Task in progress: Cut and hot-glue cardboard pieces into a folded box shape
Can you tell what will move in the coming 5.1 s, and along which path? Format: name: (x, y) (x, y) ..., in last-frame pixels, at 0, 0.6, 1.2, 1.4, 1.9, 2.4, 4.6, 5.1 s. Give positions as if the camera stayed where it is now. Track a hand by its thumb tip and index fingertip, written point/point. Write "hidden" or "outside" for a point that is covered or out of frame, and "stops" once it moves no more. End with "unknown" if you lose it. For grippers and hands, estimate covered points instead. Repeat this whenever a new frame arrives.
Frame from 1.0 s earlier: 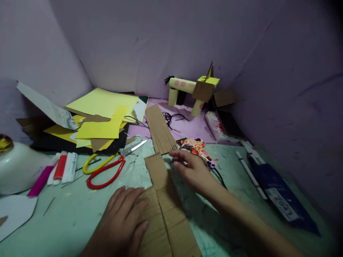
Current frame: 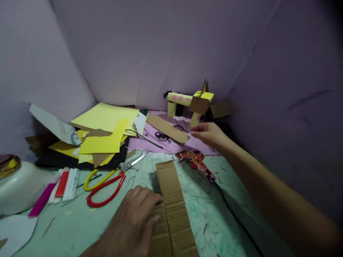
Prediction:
notched corrugated cardboard piece: (173, 213) (169, 213) (171, 220) (171, 220) (169, 222) (170, 228) hidden hidden
scissors with red and yellow handles: (115, 173) (115, 173) (115, 173) (118, 173) (121, 171) (121, 174) (96, 176) (96, 176)
left hand: (150, 212)/(163, 202) (149, 216)/(155, 191) (124, 197)/(128, 178) (109, 187)/(117, 173) (113, 183)/(117, 169) (119, 187)/(119, 170) unknown
right hand: (191, 134)/(189, 134) (174, 234)/(162, 196) (191, 205)/(190, 185) (184, 210)/(184, 183) (182, 205)/(180, 181) (176, 248)/(161, 218) unknown

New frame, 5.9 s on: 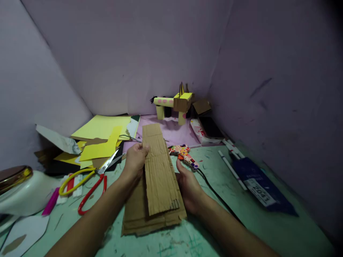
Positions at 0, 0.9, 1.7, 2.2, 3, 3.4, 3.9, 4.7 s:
long smooth cardboard strip: (159, 170) (163, 176) (172, 163) (170, 166) (176, 161) (176, 161) (176, 161) (184, 158)
notched corrugated cardboard piece: (144, 218) (145, 220) (151, 174) (151, 167) (153, 174) (154, 170) (155, 166) (160, 166)
left hand: (153, 145)/(150, 146) (153, 153)/(149, 156) (141, 174)/(142, 181) (153, 185)/(157, 180) (132, 166)/(125, 160) (150, 178)/(131, 154) (153, 182)/(138, 155) (105, 173)/(105, 165)
right hand: (174, 160)/(154, 171) (169, 164)/(154, 171) (167, 166)/(164, 163) (171, 162)/(165, 163) (171, 165)/(167, 160) (170, 167)/(169, 160) (171, 165)/(167, 160) (175, 164)/(175, 154)

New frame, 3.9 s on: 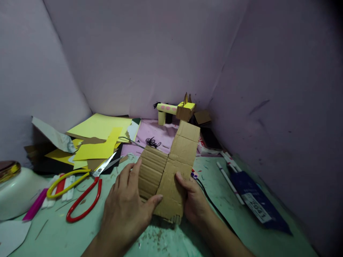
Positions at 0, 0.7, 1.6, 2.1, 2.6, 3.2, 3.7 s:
long smooth cardboard strip: (178, 169) (187, 167) (190, 166) (190, 167) (210, 159) (221, 160) (216, 161)
notched corrugated cardboard piece: (157, 173) (162, 173) (166, 169) (165, 169) (185, 155) (189, 153) (181, 157)
scissors with red and yellow handles: (90, 177) (90, 177) hidden hidden hidden (142, 200) (146, 201)
left hand: (153, 190)/(141, 160) (103, 176)/(103, 168) unknown
right hand: (175, 174)/(169, 168) (178, 173)/(177, 162) (182, 170)/(179, 162) (182, 170)/(179, 161) (197, 161)/(196, 155) (207, 161)/(205, 154) (200, 165)/(200, 152)

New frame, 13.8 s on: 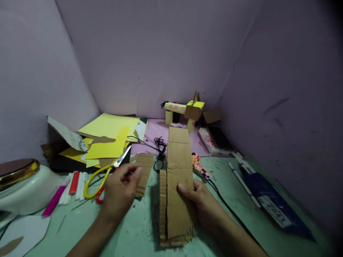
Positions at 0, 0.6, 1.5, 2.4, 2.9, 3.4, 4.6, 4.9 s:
long smooth cardboard strip: (180, 182) (192, 153) (148, 139) stops
notched corrugated cardboard piece: (164, 200) (151, 182) (190, 186) (185, 216) (185, 200) stops
small cardboard piece with white shipping label: (141, 173) (141, 173) (138, 172) (149, 169) (152, 173) (157, 202) (146, 169) (154, 181)
left hand: (143, 170)/(141, 168) (140, 171)/(136, 178) (143, 171)/(138, 165) (150, 180)/(145, 173) (151, 182)/(148, 177) (149, 182)/(146, 187) (135, 165)/(129, 170) (147, 172)/(142, 172)
right hand: (177, 186)/(170, 182) (187, 153)/(185, 154) (197, 197)/(194, 191) (196, 222)/(194, 223) outside/(207, 247) unknown

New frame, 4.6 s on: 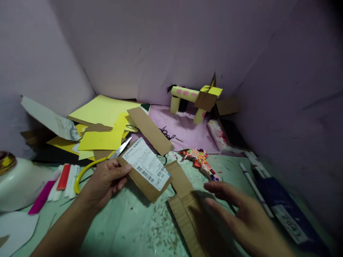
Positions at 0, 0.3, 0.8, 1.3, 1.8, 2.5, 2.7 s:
notched corrugated cardboard piece: (189, 208) (189, 208) (189, 208) (189, 208) (189, 208) (189, 208) (190, 217)
small cardboard piece with white shipping label: (145, 168) (154, 181) (159, 182) (161, 199) (171, 201) (154, 178) (157, 179)
left hand: (133, 165)/(125, 169) (146, 172)/(140, 169) (151, 169)/(142, 159) (159, 194)/(152, 188) (172, 202)/(168, 207) (159, 183)/(146, 191) (162, 185)/(152, 188)
right hand: (207, 198)/(201, 188) (189, 249)/(185, 207) (188, 252)/(184, 213) (181, 230)/(169, 199) (177, 213)/(173, 205) (199, 224)/(198, 191) (199, 230)/(195, 205)

